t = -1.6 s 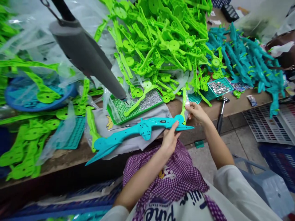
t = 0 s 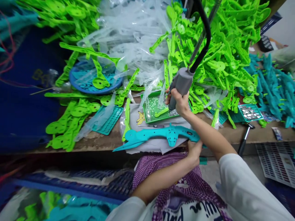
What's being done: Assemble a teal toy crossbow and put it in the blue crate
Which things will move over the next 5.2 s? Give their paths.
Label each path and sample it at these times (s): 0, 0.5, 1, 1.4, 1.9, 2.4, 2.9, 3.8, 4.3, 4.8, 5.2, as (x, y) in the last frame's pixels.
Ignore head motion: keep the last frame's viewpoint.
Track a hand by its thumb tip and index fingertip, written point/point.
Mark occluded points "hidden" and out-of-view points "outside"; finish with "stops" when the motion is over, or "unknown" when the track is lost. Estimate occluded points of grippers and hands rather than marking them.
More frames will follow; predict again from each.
gray electric screwdriver: (180, 86) (183, 86) (151, 85) (154, 89) (154, 90) (204, 72) (253, 124) (251, 113) (228, 107) (199, 94) (191, 69)
left hand: (206, 137)/(203, 136) (205, 137)/(203, 135) (207, 138)/(202, 134) (207, 139)/(202, 135) (207, 139)/(202, 135) (206, 137)/(202, 136) (206, 135)/(201, 135) (206, 134)/(201, 133) (181, 152)/(181, 149) (125, 124)/(118, 119) (115, 115)/(114, 114)
right hand: (170, 87)/(167, 95) (172, 85)/(167, 93) (139, 95)/(146, 100) (141, 95)/(144, 100) (140, 96)/(143, 101) (201, 80)/(184, 88) (253, 130)/(227, 122) (246, 116)/(233, 112) (213, 116)/(215, 115) (189, 109)/(189, 105) (189, 136)/(186, 133)

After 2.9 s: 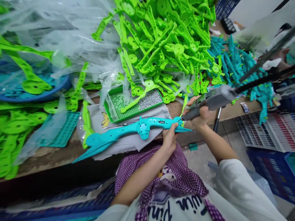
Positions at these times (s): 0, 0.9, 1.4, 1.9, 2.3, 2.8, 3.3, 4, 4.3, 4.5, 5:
teal toy crossbow with green limbs: (143, 127) (143, 128) (144, 129) (144, 129) (143, 127) (143, 130) (141, 130) (146, 125) (146, 125) (149, 125) (147, 127)
gray electric screwdriver: (210, 102) (208, 91) (188, 89) (162, 81) (105, 50) stops
small teal cover piece: hidden hidden hidden hidden hidden hidden (2, 137) (180, 105) (168, 112) (165, 111) (164, 122)
left hand: (178, 123)/(175, 124) (178, 122)/(175, 122) (148, 146)/(150, 143) (83, 132)/(73, 128) (55, 124)/(56, 122) (21, 89)/(18, 99) (34, 117)/(40, 118) (180, 107)/(177, 107) (173, 113)/(166, 114) (167, 114)/(163, 115) (162, 121)/(163, 123)
right hand: (202, 107)/(187, 105) (196, 94)/(190, 94) (167, 101)/(173, 100) (143, 98)/(146, 94) (157, 128)/(155, 126) (153, 137)/(150, 138) (149, 140)/(144, 141) (180, 109)/(179, 115) (172, 116)/(168, 119) stops

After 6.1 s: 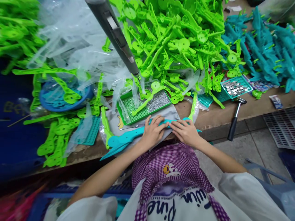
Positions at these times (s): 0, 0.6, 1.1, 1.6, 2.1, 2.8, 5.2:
teal toy crossbow with green limbs: (153, 130) (153, 129) (147, 136) (148, 137) (151, 136) (150, 133) (154, 128)
left hand: (164, 128)/(169, 125) (105, 134)/(88, 130) (95, 139)/(83, 143) (80, 160)/(69, 160) (86, 156)/(77, 157) unknown
right hand: (173, 131)/(168, 125) (198, 110)/(202, 105) (190, 113)/(195, 117) (211, 118)/(211, 121) (215, 118)/(212, 121) (207, 114)/(208, 120) unknown

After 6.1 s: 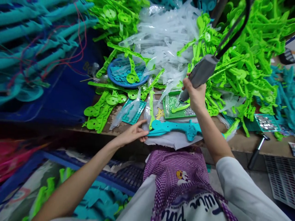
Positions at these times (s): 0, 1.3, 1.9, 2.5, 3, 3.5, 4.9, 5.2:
gray electric screwdriver: (199, 76) (183, 80) (175, 113) (187, 99) (197, 87) (185, 78) (181, 118) (207, 89)
left hand: (150, 133)/(147, 120) (152, 131)/(144, 132) (152, 131)/(145, 132) unknown
right hand: (184, 77)/(184, 78) (175, 81)/(169, 82) (161, 126)/(153, 119) unknown

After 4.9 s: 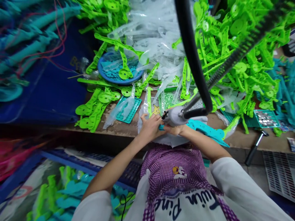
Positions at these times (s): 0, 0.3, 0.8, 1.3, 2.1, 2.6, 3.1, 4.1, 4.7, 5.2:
gray electric screwdriver: (175, 116) (202, 85) (179, 75) (181, 76) (197, 84) (210, 90) (180, 79) (226, 109) (213, 108) (249, 117)
right hand: (155, 129)/(159, 121) (182, 87)/(172, 90) (170, 78)/(165, 83) (170, 76)/(166, 81) unknown

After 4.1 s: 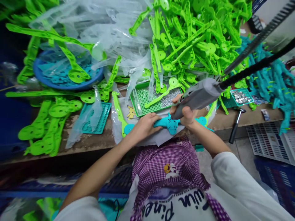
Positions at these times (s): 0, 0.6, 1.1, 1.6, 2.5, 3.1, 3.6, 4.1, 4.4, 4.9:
gray electric screwdriver: (197, 97) (186, 99) (220, 101) (208, 120) (146, 61) (156, 55) (225, 104) (207, 104) (206, 97) (136, 57)
right hand: (183, 109)/(172, 104) (168, 112)/(168, 111) (194, 119)/(179, 111) (191, 135)/(177, 126) (133, 66)/(133, 74) (145, 57)/(139, 61) (212, 112)/(196, 103) (191, 110)/(186, 110) (200, 104)/(189, 101) (124, 66)/(133, 79)

